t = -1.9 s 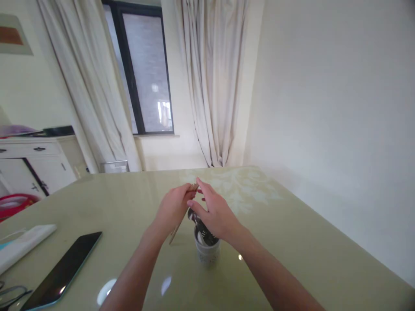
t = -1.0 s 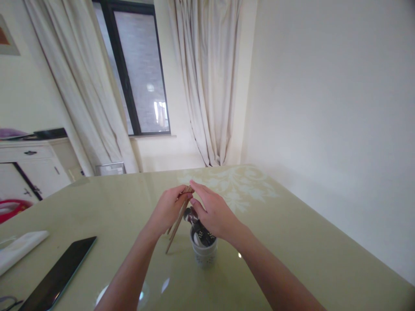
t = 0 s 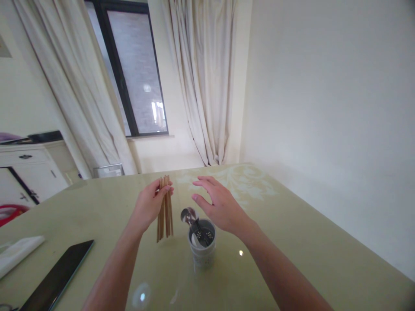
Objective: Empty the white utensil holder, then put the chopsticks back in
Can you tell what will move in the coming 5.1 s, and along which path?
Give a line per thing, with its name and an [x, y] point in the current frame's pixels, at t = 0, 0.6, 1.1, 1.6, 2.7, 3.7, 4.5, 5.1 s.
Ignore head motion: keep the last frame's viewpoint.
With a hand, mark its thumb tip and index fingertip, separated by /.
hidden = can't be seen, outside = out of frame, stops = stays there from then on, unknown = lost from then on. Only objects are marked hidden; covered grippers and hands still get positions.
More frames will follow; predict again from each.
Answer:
bunch of wooden chopsticks: [165, 208] [164, 233] [167, 235] stops
metal spoon: [185, 216] [185, 216] [185, 216] [186, 215] [173, 203] hidden [178, 208] [179, 208]
metal spoon: [192, 215] [193, 213] [207, 212] [209, 211] [188, 218] [197, 185] [186, 211] [187, 210]
left hand: [171, 185]/[171, 186] [184, 210]/[185, 211] unknown
right hand: [194, 194]/[191, 184] [192, 218]/[190, 215] [208, 213]/[211, 210] [211, 205]/[215, 208] [189, 220]/[179, 218] [207, 183]/[208, 172] [201, 226]/[200, 229] [200, 224]/[198, 227]

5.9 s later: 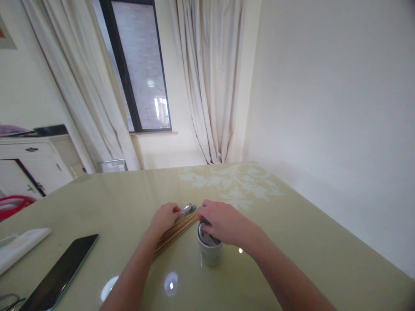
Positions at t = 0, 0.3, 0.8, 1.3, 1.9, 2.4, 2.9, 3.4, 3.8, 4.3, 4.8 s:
white utensil holder: [210, 244] [210, 244] [210, 244] [210, 244] [210, 244] [210, 244] [203, 231] [195, 219] [194, 220] [230, 242] [230, 244]
metal spoon: [184, 212] [165, 227] stops
metal spoon: [190, 211] [168, 230] stops
white ceramic spoon: [205, 233] [208, 232] [208, 190] [178, 198] [176, 210] [169, 215] stops
left hand: [178, 213]/[179, 215] [183, 197]/[184, 200] [210, 202]/[211, 189] [177, 203]/[180, 206] [170, 213]/[173, 212] [209, 237]/[201, 205] [211, 231]/[189, 203] [201, 225]/[184, 202] [201, 227]/[183, 204] [230, 262]/[223, 229] [185, 225]/[182, 209]
right hand: [206, 224]/[204, 224] [209, 216]/[207, 221] [214, 190]/[212, 185] [208, 187]/[207, 178] [235, 203]/[232, 201] [233, 214]/[229, 219] [227, 216]/[227, 221] [230, 211]/[229, 216] [237, 205]/[231, 210] [245, 202]/[228, 207] [246, 205]/[226, 211]

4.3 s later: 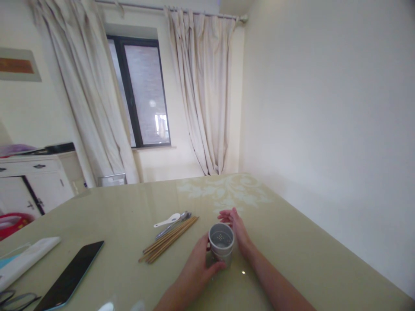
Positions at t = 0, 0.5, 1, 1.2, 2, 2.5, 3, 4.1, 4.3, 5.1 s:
white utensil holder: [221, 244] [221, 246] [221, 246] [221, 246] [217, 252] [215, 257] stops
bunch of wooden chopsticks: [169, 239] [169, 239] [173, 237] [178, 240] stops
metal spoon: [177, 221] [177, 221] [184, 218] [189, 220] [194, 223] stops
metal spoon: [184, 219] [184, 219] [188, 217] [194, 219] [198, 222] stops
white ceramic spoon: [169, 220] [169, 220] [174, 219] [181, 221] [186, 223] stops
wooden chopstick: hidden hidden hidden hidden hidden hidden [195, 231] [227, 213] [230, 213] [213, 226]
left hand: [222, 263]/[216, 233] [182, 232]/[179, 218] [177, 231]/[175, 221] [183, 234]/[181, 223] [190, 241]/[194, 240] [190, 240]/[191, 239] [194, 234]/[195, 237] [186, 238]/[187, 241] [187, 239]/[187, 242] [190, 238]/[190, 243]
right hand: [234, 207]/[221, 214] [234, 209]/[218, 217] [230, 212]/[216, 220] [229, 212]/[216, 220] [226, 215]/[209, 227] [224, 216]/[205, 232] [218, 215]/[208, 233] [245, 204]/[244, 201] [242, 205]/[241, 202] [219, 217]/[215, 217]

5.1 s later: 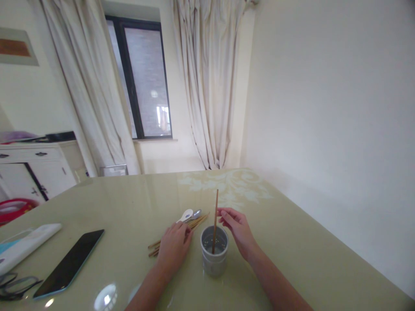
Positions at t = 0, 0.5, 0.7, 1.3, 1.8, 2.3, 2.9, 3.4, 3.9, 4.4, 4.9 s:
wooden chopstick: hidden [207, 225] [242, 207] [225, 217] [215, 222] stops
wooden chopstick: hidden hidden hidden hidden [204, 227] [208, 224] [226, 218] [215, 223] stops
wooden chopstick: hidden hidden hidden hidden hidden hidden hidden hidden [203, 227] [250, 211] [224, 221]
left hand: [190, 230]/[189, 235] [198, 230]/[202, 233] [190, 228]/[192, 230] [187, 232]/[187, 236] [199, 233]/[204, 233] [198, 231]/[203, 231] [185, 232]/[186, 234] [189, 233]/[190, 237] [200, 232]/[204, 233] [187, 232]/[189, 234] [188, 233]/[190, 236]
right hand: [220, 211]/[216, 211] [217, 213]/[215, 219] [249, 198]/[245, 201] [230, 206]/[224, 203] [210, 221]/[209, 227] [218, 214]/[218, 216] [233, 205]/[228, 205] [211, 220]/[214, 233] [215, 214]/[214, 220] [267, 195]/[263, 195] [224, 212]/[219, 211]

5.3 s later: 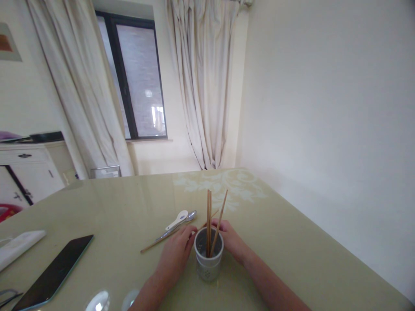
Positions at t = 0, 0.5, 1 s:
wooden chopstick: [198, 230] [231, 214] [231, 216]
left hand: [193, 234]/[198, 234] [183, 230]/[186, 233] [173, 233]/[175, 235]
right hand: [206, 224]/[205, 233] [239, 199]/[237, 203] [238, 202]/[235, 199]

